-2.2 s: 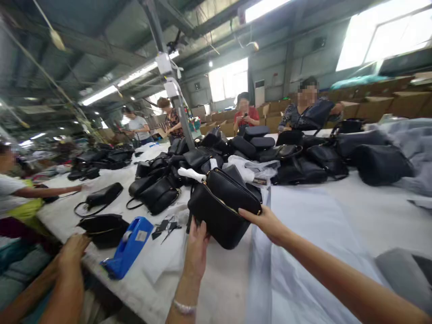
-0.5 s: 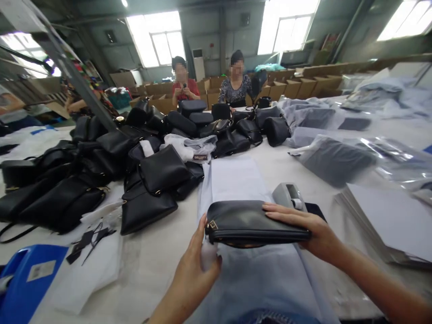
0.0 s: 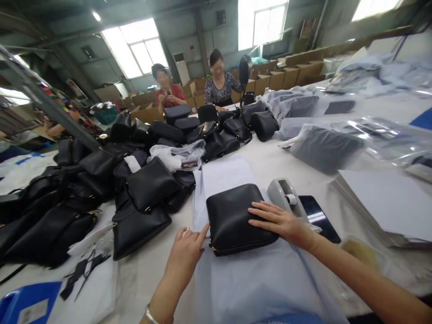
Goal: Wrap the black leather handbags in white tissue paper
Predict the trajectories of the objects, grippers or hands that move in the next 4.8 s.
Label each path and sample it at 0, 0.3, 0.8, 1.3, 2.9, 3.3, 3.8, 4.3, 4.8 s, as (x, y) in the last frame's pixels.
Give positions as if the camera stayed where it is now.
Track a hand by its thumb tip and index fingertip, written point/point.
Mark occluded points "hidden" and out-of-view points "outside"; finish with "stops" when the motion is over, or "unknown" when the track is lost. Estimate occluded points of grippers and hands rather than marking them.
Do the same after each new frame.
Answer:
white tissue paper sheet: (243, 257) (243, 257) (243, 257) (243, 257) (229, 184) (235, 183) (238, 190) (231, 179) (229, 175)
left hand: (197, 245)/(209, 224) (197, 253)/(206, 231) (239, 244)/(240, 222) (241, 245)/(240, 224) unknown
right hand: (267, 223)/(250, 222) (271, 230)/(252, 227) (294, 237)/(271, 228) (353, 256)/(356, 244) (232, 164)/(230, 164) (256, 196)/(255, 176) (258, 191)/(264, 161) (251, 161)/(246, 158) (247, 144)/(240, 143)

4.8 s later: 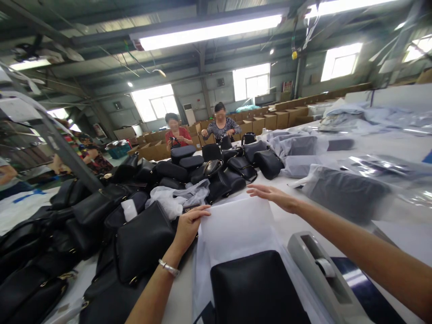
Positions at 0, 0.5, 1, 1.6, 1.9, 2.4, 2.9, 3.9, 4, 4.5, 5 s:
white tissue paper sheet: (240, 234) (239, 235) (244, 245) (263, 313) (258, 308) outside outside outside outside (265, 319) (265, 316)
left hand: (201, 217)/(211, 216) (215, 210)/(218, 203) (209, 238)/(215, 232) outside outside outside outside (215, 319)/(248, 316) outside/(243, 313) (226, 297)/(225, 282) (219, 289)/(198, 269)
right hand: (256, 191)/(248, 187) (251, 200)/(249, 200) (271, 219)/(266, 218) outside outside outside unknown

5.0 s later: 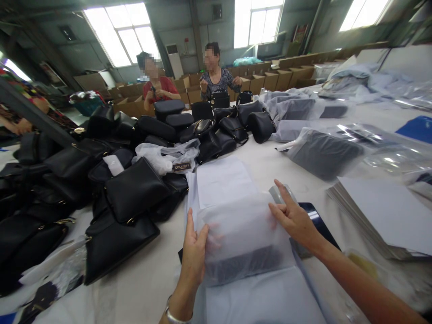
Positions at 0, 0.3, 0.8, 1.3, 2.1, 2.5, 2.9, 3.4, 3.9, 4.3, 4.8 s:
white tissue paper sheet: (242, 238) (241, 239) (240, 240) (241, 239) (242, 241) (240, 242) (243, 241) (251, 246) (246, 246) (243, 247) (243, 250)
left hand: (208, 223)/(189, 212) (209, 222)/(190, 211) (212, 237)/(212, 219) (209, 236)/(206, 215) (207, 229)/(209, 233) (208, 227)/(209, 231) (229, 230)/(231, 216) (236, 228)/(237, 227) (231, 224)/(234, 226) (240, 256)/(242, 240) (240, 258)/(244, 255)
right hand: (271, 206)/(276, 182) (270, 217)/(267, 194) (268, 220)/(261, 204) (269, 220)/(262, 204) (269, 214)/(270, 215) (263, 211)/(265, 214) (264, 211)/(265, 213) (262, 222)/(257, 203) (247, 233)/(247, 232) (265, 268)/(264, 264) (267, 262)/(263, 260)

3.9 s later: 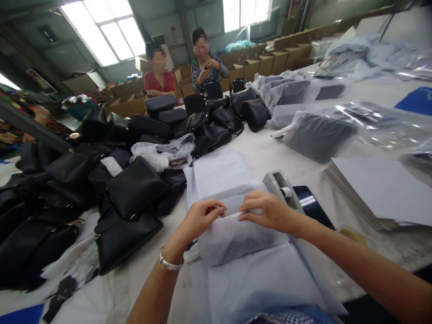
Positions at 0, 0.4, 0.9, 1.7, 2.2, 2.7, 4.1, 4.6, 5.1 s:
strip of clear tape: hidden hidden hidden hidden hidden hidden hidden (317, 233) (297, 215)
left hand: (226, 211)/(229, 213) (237, 239)/(238, 225) (236, 241)/(240, 238) (229, 225)/(229, 230) (208, 213)/(208, 218) (239, 231)/(240, 216) (233, 229)/(236, 211) stops
right hand: (240, 217)/(241, 217) (257, 246)/(255, 243) (258, 241)/(255, 240) (235, 208)/(236, 208) (235, 207)/(237, 206) (236, 204)/(238, 200) (329, 226)/(320, 218) (322, 236)/(315, 236) (305, 217)/(299, 217)

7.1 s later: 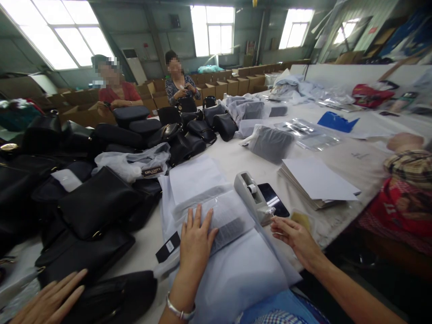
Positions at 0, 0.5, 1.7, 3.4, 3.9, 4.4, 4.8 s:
black leather handbag: (211, 225) (211, 225) (211, 225) (192, 180) hidden hidden hidden
white tissue paper sheet: (213, 223) (213, 223) (213, 223) (192, 180) hidden hidden hidden
black leather handbag: (115, 299) (115, 299) (115, 299) (115, 299) (115, 299) (115, 299) (103, 308)
strip of clear tape: (271, 213) (270, 217) (192, 211) hidden hidden hidden hidden
left hand: (212, 227)/(211, 210) (211, 226)/(208, 208) (184, 217)/(176, 198) (170, 184)/(162, 175) (167, 224)/(169, 212) outside outside
right hand: (275, 218)/(271, 220) (275, 220)/(269, 220) (192, 206)/(189, 193) (203, 175)/(195, 166) unknown

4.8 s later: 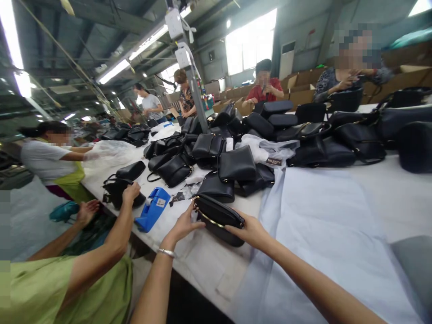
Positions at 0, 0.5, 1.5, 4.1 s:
black leather handbag: (219, 221) (239, 211) (330, 248) (335, 243)
left hand: (204, 221)/(196, 198) (212, 220)/(209, 209) (258, 235)/(290, 227) unknown
right hand: (227, 228)/(224, 209) (277, 221)/(267, 208) (429, 311)/(373, 261) (353, 171)/(347, 169)

